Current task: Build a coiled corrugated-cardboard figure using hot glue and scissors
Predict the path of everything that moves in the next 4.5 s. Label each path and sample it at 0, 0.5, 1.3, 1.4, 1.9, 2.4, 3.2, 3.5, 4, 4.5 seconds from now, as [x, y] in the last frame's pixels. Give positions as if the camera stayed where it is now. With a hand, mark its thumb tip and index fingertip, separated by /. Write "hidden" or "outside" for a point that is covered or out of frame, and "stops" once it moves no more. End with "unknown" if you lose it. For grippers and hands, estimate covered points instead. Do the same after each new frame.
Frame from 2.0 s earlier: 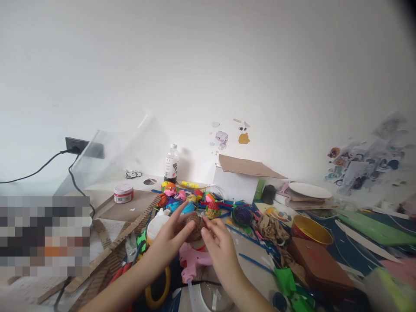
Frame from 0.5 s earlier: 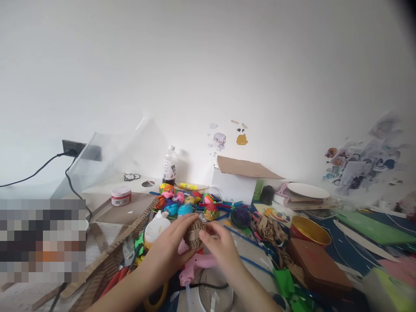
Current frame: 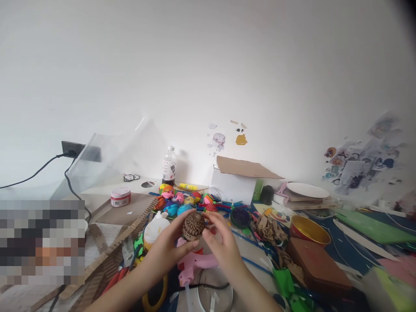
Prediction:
coiled corrugated-cardboard ball: [194, 227] [196, 233] [210, 220] [210, 220] [205, 224] [200, 225] [197, 225] [199, 225] [203, 224] [204, 223]
left hand: [197, 238]/[196, 211] [194, 243]/[201, 221] [183, 217]/[184, 212] [187, 219]/[187, 219] [190, 220]/[199, 233] [196, 229]/[198, 222] [190, 229]/[193, 214] [189, 232]/[193, 234] [188, 221]/[187, 231] [182, 215]/[182, 214]
right hand: [203, 231]/[202, 215] [202, 233]/[199, 219] [222, 213]/[212, 213] [222, 213]/[212, 213] [219, 218]/[211, 210] [205, 234]/[205, 213] [205, 235]/[199, 222] [203, 237]/[199, 219] [206, 233]/[202, 217] [209, 230]/[206, 214]

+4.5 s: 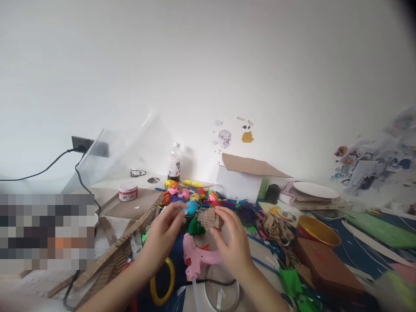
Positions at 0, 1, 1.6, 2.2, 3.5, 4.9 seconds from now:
coiled corrugated-cardboard ball: [211, 219] [212, 215] [219, 213] hidden hidden hidden
pink hot glue gun: [198, 256] [198, 256] [198, 256] [198, 256] [225, 220] [227, 216]
left hand: [189, 211]/[189, 210] [203, 237]/[203, 235] [192, 216]/[193, 217] [200, 223]/[198, 234] [172, 216]/[177, 213] [171, 219]/[171, 221]
right hand: [216, 227]/[213, 211] [218, 223]/[218, 203] [226, 214]/[222, 202] [217, 223]/[212, 216] [227, 250]/[220, 222] [232, 248]/[221, 219]

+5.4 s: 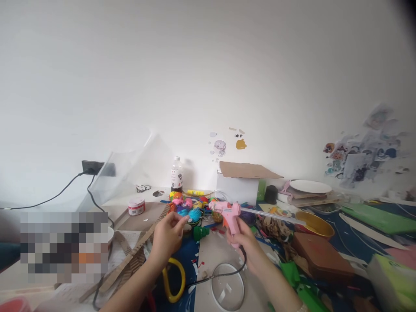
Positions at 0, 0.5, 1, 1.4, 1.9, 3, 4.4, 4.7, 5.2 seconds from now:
pink hot glue gun: [228, 213] [230, 212] [229, 210] [228, 211] [227, 212] [217, 225] [207, 259] stops
left hand: [189, 215]/[182, 226] [184, 212]/[180, 210] [188, 214]/[185, 220] [189, 214]/[180, 224] [187, 215]/[186, 212] [187, 214]/[187, 219] [217, 244]/[206, 254] [208, 232]/[202, 248] [207, 247]/[205, 261]
right hand: [232, 240]/[227, 222] [231, 238]/[227, 220] [229, 232]/[227, 219] [229, 235]/[226, 221] [229, 235]/[227, 223] [222, 244]/[215, 226] [219, 246]/[212, 243] [225, 243]/[221, 255] [215, 243]/[216, 260]

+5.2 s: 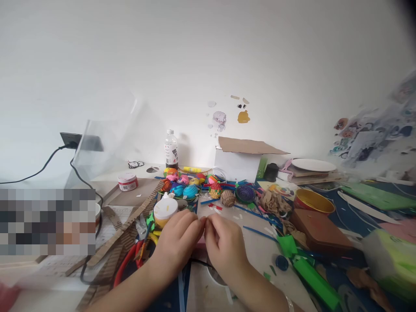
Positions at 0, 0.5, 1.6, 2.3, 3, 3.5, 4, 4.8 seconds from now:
pink hot glue gun: [200, 245] [200, 245] [200, 245] [200, 245] [200, 245] [200, 245] [185, 243] [196, 205]
left hand: [201, 225]/[199, 239] [202, 220]/[196, 235] [208, 220]/[198, 242] [205, 213]/[200, 235] [209, 220]/[202, 238] [209, 224]/[196, 241] [179, 204]/[180, 207] [158, 192]/[161, 185]
right hand: [210, 221]/[211, 238] [212, 222]/[214, 239] [210, 222]/[211, 239] [216, 215]/[213, 227] [210, 220]/[203, 220] [212, 226]/[205, 226] [197, 248]/[199, 237] [211, 214]/[205, 206]

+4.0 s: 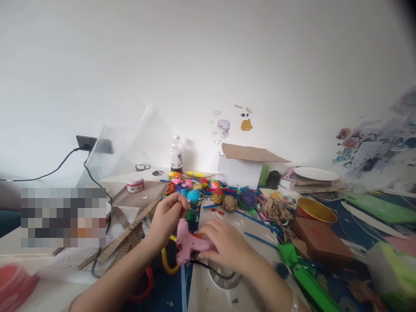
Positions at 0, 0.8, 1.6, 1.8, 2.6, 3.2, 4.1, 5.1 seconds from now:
pink hot glue gun: [190, 243] [202, 206] [215, 204] [208, 211] [212, 206] [214, 205] [218, 203] [220, 205]
left hand: [185, 206]/[186, 209] [166, 194]/[169, 188] [191, 201]/[192, 210] [191, 203]/[188, 212] [190, 201]/[190, 207] [191, 197]/[187, 202] [207, 215]/[204, 218] [180, 192]/[177, 194]
right hand: [200, 250]/[202, 239] [214, 217]/[209, 209] [224, 209]/[213, 210] [214, 219]/[206, 212] [218, 212]/[211, 204] [222, 209]/[212, 212] [222, 209]/[214, 210] [225, 208]/[218, 216]

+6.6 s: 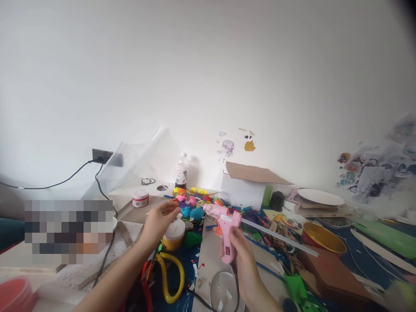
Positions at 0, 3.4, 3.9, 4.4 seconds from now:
pink hot glue gun: [226, 225] [156, 206] [152, 216] [147, 228]
left hand: [183, 207]/[179, 207] [193, 249]/[203, 241] [187, 242]/[199, 233] [185, 229]/[196, 218]
right hand: [229, 229]/[222, 229] [173, 212]/[159, 204] unknown

